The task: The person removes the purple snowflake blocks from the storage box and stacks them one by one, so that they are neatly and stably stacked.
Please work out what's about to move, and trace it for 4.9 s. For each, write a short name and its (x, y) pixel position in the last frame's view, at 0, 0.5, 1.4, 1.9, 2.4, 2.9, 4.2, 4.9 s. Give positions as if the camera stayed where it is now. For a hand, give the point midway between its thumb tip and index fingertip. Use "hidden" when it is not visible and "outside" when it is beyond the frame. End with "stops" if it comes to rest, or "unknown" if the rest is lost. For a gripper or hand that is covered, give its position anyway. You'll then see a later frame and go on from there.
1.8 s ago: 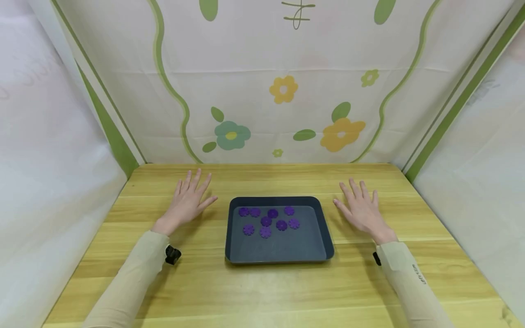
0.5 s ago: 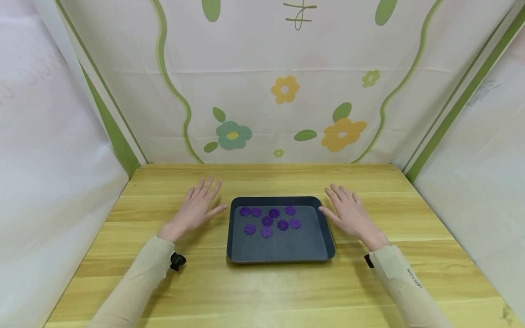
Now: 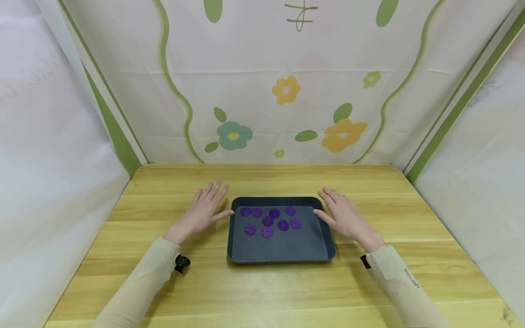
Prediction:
right hand: (318, 202) (312, 205) (300, 209) (297, 215) (298, 222) (298, 225) stops

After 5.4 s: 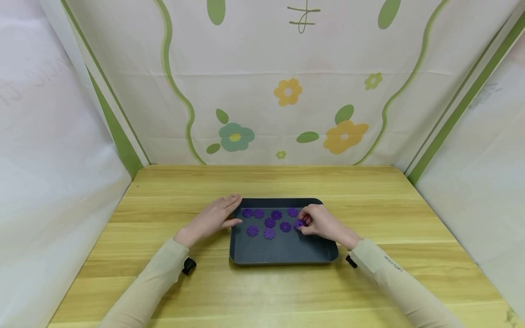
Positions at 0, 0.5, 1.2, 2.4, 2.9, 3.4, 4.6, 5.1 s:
purple snowflake block: (299, 225) (312, 214) (328, 211) (344, 217) (344, 217) (344, 217) hidden hidden
right hand: (300, 227) (313, 218) (330, 216) (346, 221) (347, 221) (347, 221) (324, 212) (307, 217)

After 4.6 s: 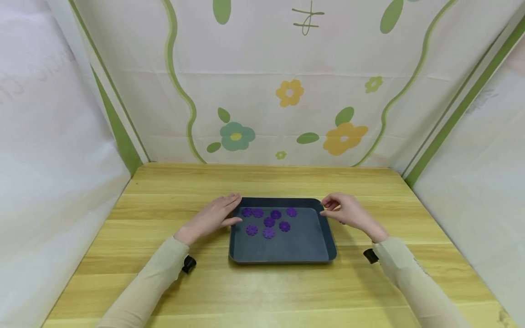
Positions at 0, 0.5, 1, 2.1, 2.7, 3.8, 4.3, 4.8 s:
dark purple snowflake block: (285, 226) (285, 226) (285, 226) (285, 226) (283, 225) (282, 227) (286, 226) (296, 221)
right hand: (323, 212) (307, 217) (296, 223) (288, 229) (286, 228) (284, 230) (288, 229) (299, 225)

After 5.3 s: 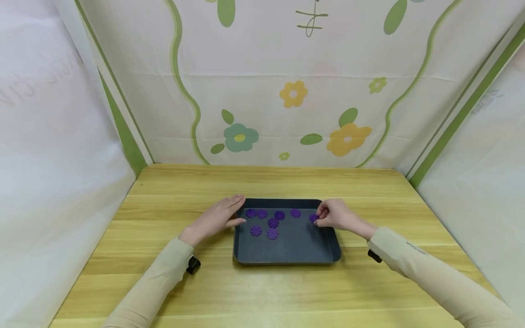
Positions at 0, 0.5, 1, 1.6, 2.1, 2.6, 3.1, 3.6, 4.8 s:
dark purple snowflake block: (314, 219) (326, 215) (338, 213) (346, 216) stops
right hand: (317, 222) (330, 220) (342, 219) (351, 222) (352, 224) (351, 224) (351, 224) (351, 221) (314, 211)

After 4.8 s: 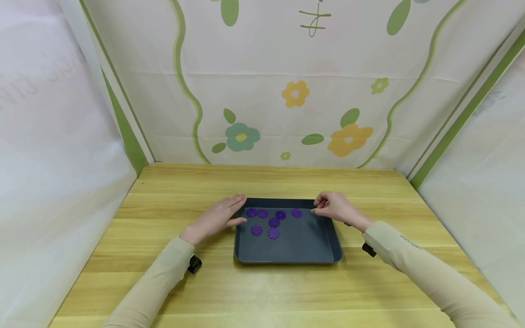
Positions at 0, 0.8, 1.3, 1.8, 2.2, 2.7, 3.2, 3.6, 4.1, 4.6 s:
right hand: (315, 211) (300, 218) (299, 217) (297, 216) stops

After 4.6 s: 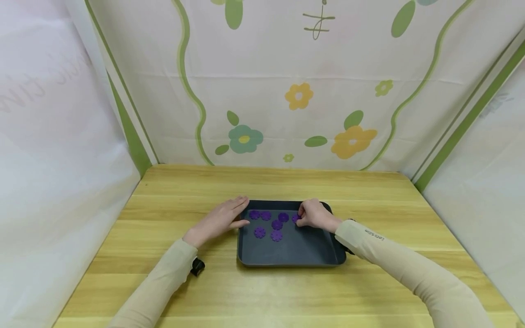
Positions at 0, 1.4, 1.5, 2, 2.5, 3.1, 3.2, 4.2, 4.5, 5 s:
purple snowflake block: (297, 219) (325, 209) (327, 210) (344, 214) (351, 219) (352, 222) stops
right hand: (298, 222) (329, 213) (332, 214) (348, 219) (355, 224) (356, 227) (356, 227) (356, 227) (356, 227) (350, 218)

